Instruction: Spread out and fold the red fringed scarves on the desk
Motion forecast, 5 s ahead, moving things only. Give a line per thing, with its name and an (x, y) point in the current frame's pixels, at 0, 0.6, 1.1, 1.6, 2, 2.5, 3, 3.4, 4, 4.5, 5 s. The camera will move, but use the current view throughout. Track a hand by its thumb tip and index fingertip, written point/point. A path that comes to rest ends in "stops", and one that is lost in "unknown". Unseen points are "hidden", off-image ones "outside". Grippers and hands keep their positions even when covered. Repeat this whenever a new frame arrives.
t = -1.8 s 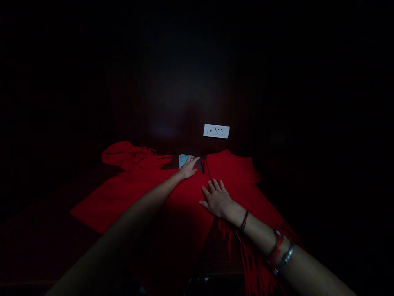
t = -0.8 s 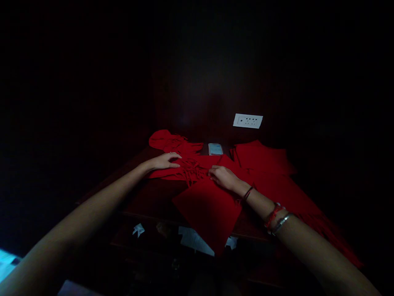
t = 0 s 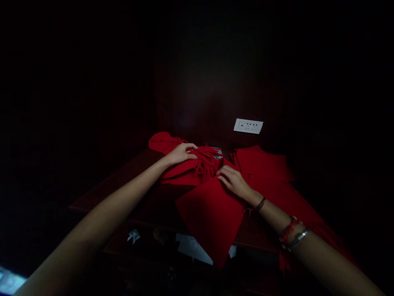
red fringed scarf: (203, 193) (202, 191) (202, 191) (201, 191) (201, 188) (210, 188) (214, 195) (217, 196) (230, 209) (226, 207) (223, 204)
left hand: (197, 159)/(199, 153) (177, 185)/(187, 174) (191, 179)/(190, 167) (190, 177)/(193, 175) (187, 177)/(191, 176) (189, 171)/(191, 170) (197, 182)/(200, 178) (195, 192)/(199, 176) (196, 194)/(202, 175) (191, 190)/(193, 172) (177, 186)/(191, 164)
right hand: (219, 176)/(216, 177) (205, 160)/(204, 160) (207, 168)/(207, 165) (226, 200)/(224, 190) (222, 202)/(230, 175) (255, 196)/(255, 176) (246, 215)/(241, 200) (250, 234)/(239, 218) (261, 212)/(258, 214) (258, 207)/(252, 201) (253, 199)/(246, 177)

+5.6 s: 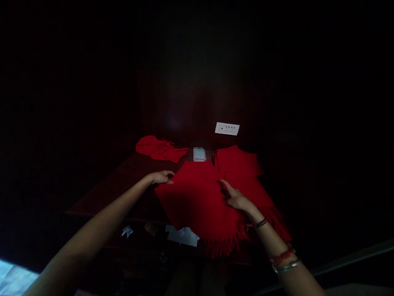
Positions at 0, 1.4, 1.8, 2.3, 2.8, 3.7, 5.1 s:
red fringed scarf: (198, 201) (196, 198) (196, 199) (193, 195) (194, 198) (190, 199) hidden
left hand: (172, 185)/(174, 176) (168, 173)/(167, 175) (187, 163)/(185, 164) (185, 168)/(185, 161) (183, 185)/(184, 173) (176, 182)/(180, 172) unknown
right hand: (226, 202)/(220, 181) (222, 202)/(220, 183) (220, 196)/(219, 179) (209, 194)/(208, 183) (201, 196)/(204, 182) (196, 186)/(202, 178) unknown

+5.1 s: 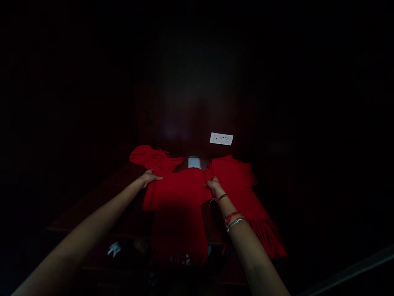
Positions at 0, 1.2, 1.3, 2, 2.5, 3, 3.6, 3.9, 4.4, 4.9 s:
red fringed scarf: hidden (181, 210) (182, 209) (178, 212) (179, 210) (179, 210) (171, 213) stops

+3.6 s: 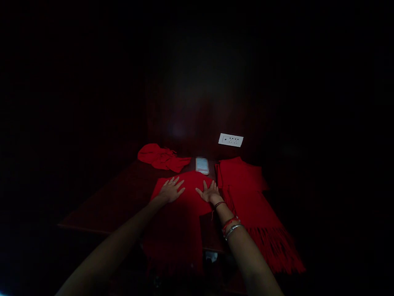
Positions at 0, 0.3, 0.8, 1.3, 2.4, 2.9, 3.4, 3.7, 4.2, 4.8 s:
red fringed scarf: (179, 214) (180, 212) (177, 211) (178, 211) (175, 215) (175, 213) (174, 211) (174, 212) (175, 213) (177, 199)
left hand: (185, 188)/(184, 180) (183, 185)/(183, 177) (181, 183)/(181, 177) (186, 179)/(189, 175) (172, 187)/(172, 178) (173, 182)/(171, 170) (170, 183)/(174, 179) (170, 183)/(174, 180) (166, 186)/(161, 174) (173, 167)/(166, 151)
right hand: (196, 187)/(206, 180) (198, 182)/(201, 177) (209, 180)/(209, 181) (196, 187)/(197, 177) (186, 193)/(190, 181) (181, 187)/(182, 171) (182, 184)/(178, 175) (184, 186)/(182, 181) (190, 185)/(195, 167) (209, 184)/(215, 169)

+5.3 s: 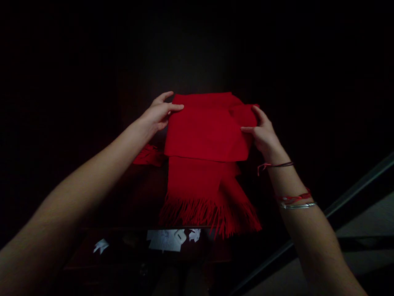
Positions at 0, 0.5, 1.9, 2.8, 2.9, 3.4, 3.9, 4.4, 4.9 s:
red fringed scarf: (205, 148) (233, 162) (218, 179) stops
left hand: (181, 109)/(175, 92) (211, 128)/(211, 124) (214, 178)/(219, 172) (214, 183)/(219, 180) (214, 183)/(219, 180) (223, 193)/(229, 190) (230, 193)/(237, 191) stops
right hand: (242, 126)/(252, 104) (257, 129)/(258, 117) (222, 178)/(219, 177) (214, 215)/(214, 216) (221, 223)/(222, 226) (226, 211)/(226, 211) (246, 186)/(244, 186) (237, 225)/(240, 234) (240, 216)/(240, 222)

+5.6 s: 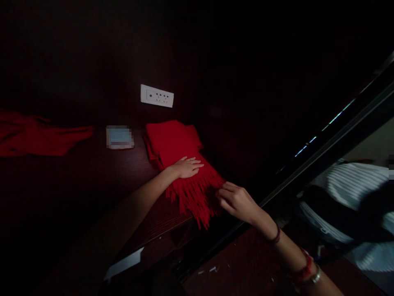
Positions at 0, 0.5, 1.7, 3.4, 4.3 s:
red fringed scarf: (181, 159) (182, 160) (190, 156) stops
red fringed scarf: (32, 136) (32, 136) (32, 136) (139, 165) (115, 147)
left hand: (199, 170)/(204, 166) (188, 171)/(194, 167) outside (61, 161)/(68, 151) outside
right hand: (218, 197)/(216, 200) (207, 212)/(206, 215) (120, 160)/(119, 165) (162, 139)/(163, 138) (125, 72)/(127, 79)

